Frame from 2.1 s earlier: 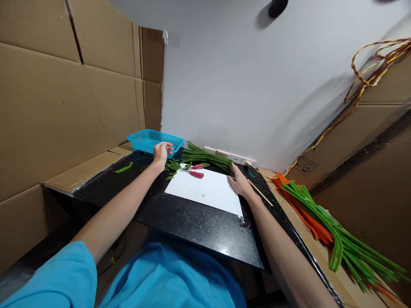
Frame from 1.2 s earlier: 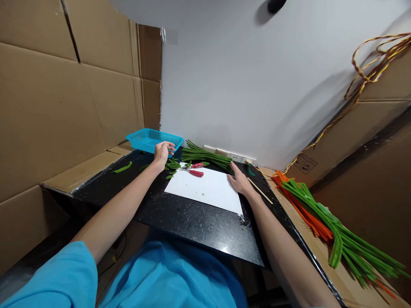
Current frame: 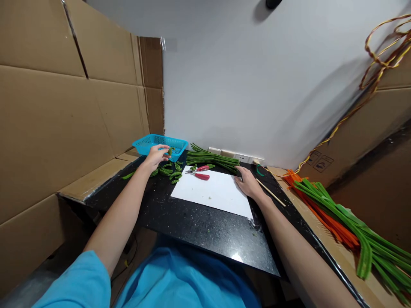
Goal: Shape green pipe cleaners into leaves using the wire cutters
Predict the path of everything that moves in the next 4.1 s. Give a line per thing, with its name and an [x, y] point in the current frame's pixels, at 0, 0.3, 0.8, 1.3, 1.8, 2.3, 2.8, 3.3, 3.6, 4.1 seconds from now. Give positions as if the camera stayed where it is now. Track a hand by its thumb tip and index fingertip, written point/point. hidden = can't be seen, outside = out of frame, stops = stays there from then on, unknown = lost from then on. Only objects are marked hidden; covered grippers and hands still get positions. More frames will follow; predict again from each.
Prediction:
green pipe cleaner leaf: [169, 151] [164, 147] [161, 145] [159, 147] [161, 144] [160, 140] [167, 141] [170, 143] [174, 149] [173, 155]
left hand: [171, 150]/[169, 148] [163, 144]/[161, 144] [159, 144]/[158, 143] [158, 143]/[157, 144] [162, 146]/[159, 143] [160, 144]/[158, 140] [167, 142]/[162, 141] [170, 143]/[164, 141] [176, 149]/[172, 147] [175, 156]/[172, 154]

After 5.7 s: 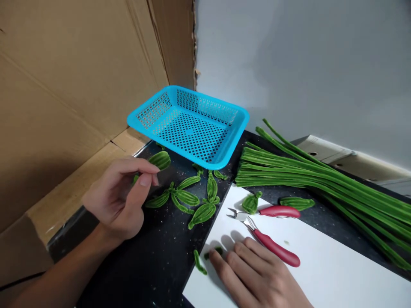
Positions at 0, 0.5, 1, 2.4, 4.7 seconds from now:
green pipe cleaner leaf: [159, 162] [151, 177] [144, 192] hidden hidden
pile of green pipe cleaner leaves: [193, 198] [193, 198] [193, 198] [196, 200] [197, 214]
short green pipe cleaner scrap: [213, 252] [194, 254] [177, 272] stops
short green pipe cleaner scrap: [198, 263] [188, 266] [177, 290] stops
right hand: [219, 261]/[208, 260] [203, 269]/[196, 269] [220, 242]/[213, 212] [210, 211]/[207, 187] [223, 260]/[210, 256]

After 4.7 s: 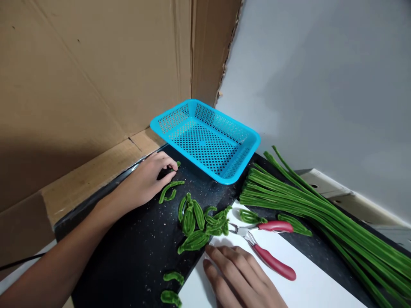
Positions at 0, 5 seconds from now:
right hand: [221, 273]/[207, 266] outside

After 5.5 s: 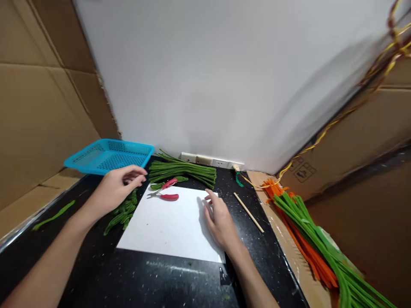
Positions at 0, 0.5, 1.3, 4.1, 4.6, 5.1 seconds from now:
long green pipe cleaner: hidden hidden hidden [262, 191] [206, 186] [207, 211]
left hand: [148, 176]/[147, 176] [156, 168]/[158, 167] [161, 170]/[158, 180] [257, 193]/[251, 191] [188, 191]/[187, 191] [185, 220]/[184, 222]
right hand: [208, 207]/[206, 191] [208, 207]/[203, 196] [207, 208]/[200, 205] unknown

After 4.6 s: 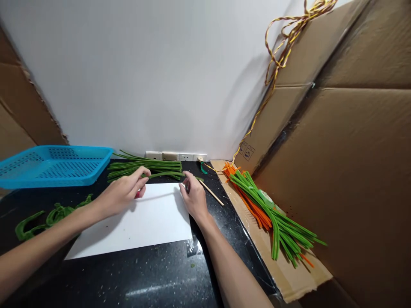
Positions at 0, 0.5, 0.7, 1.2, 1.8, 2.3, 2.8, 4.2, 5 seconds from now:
wooden stick: [211, 192] [211, 192] [211, 192] [211, 192] [211, 192] [211, 192] [211, 192] [211, 192] [204, 186]
long green pipe cleaner: [168, 174] [169, 195] [166, 196] [175, 184] [184, 181] [168, 191] [165, 197] [159, 198] [156, 208]
left hand: [148, 178]/[149, 180] [146, 206]/[148, 210] [145, 206]/[149, 209] [147, 199]/[147, 204] [143, 191]/[142, 195] [144, 194]/[144, 199] [145, 196]/[145, 204] [140, 191]/[141, 194] [130, 190]/[137, 190]
right hand: [183, 184]/[183, 172] [166, 187]/[163, 183] [158, 194]/[156, 187] [172, 180]/[166, 185] [174, 180]/[175, 180] [178, 192]/[169, 184] [182, 198]/[169, 193] [152, 205]/[155, 196] [198, 185]/[203, 183]

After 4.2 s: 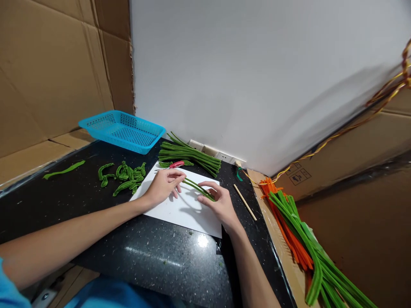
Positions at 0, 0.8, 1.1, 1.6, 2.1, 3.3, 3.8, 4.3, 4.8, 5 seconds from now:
wooden stick: [245, 202] [239, 194] [240, 197] [216, 187] [208, 192] [206, 200] [204, 198] [203, 197] [239, 191] [228, 189]
long green pipe cleaner: [203, 191] [198, 199] [195, 200] [204, 210] [204, 201] [209, 212] [206, 216] [205, 219] [210, 210] [209, 209]
left hand: [189, 178]/[186, 180] [180, 173]/[184, 175] [181, 170]/[184, 168] [189, 194]/[189, 189] [188, 205]/[189, 198] [200, 230]/[200, 232] [196, 247]/[212, 254] [199, 267]/[220, 257] stops
right hand: [198, 195]/[198, 187] [235, 190]/[239, 191] [239, 195]/[241, 201] [214, 190]/[217, 197] [207, 197]/[205, 200] [204, 188]/[206, 200] [205, 188]/[205, 197] [205, 189]/[205, 196] [230, 176]/[218, 191] [222, 178]/[221, 198]

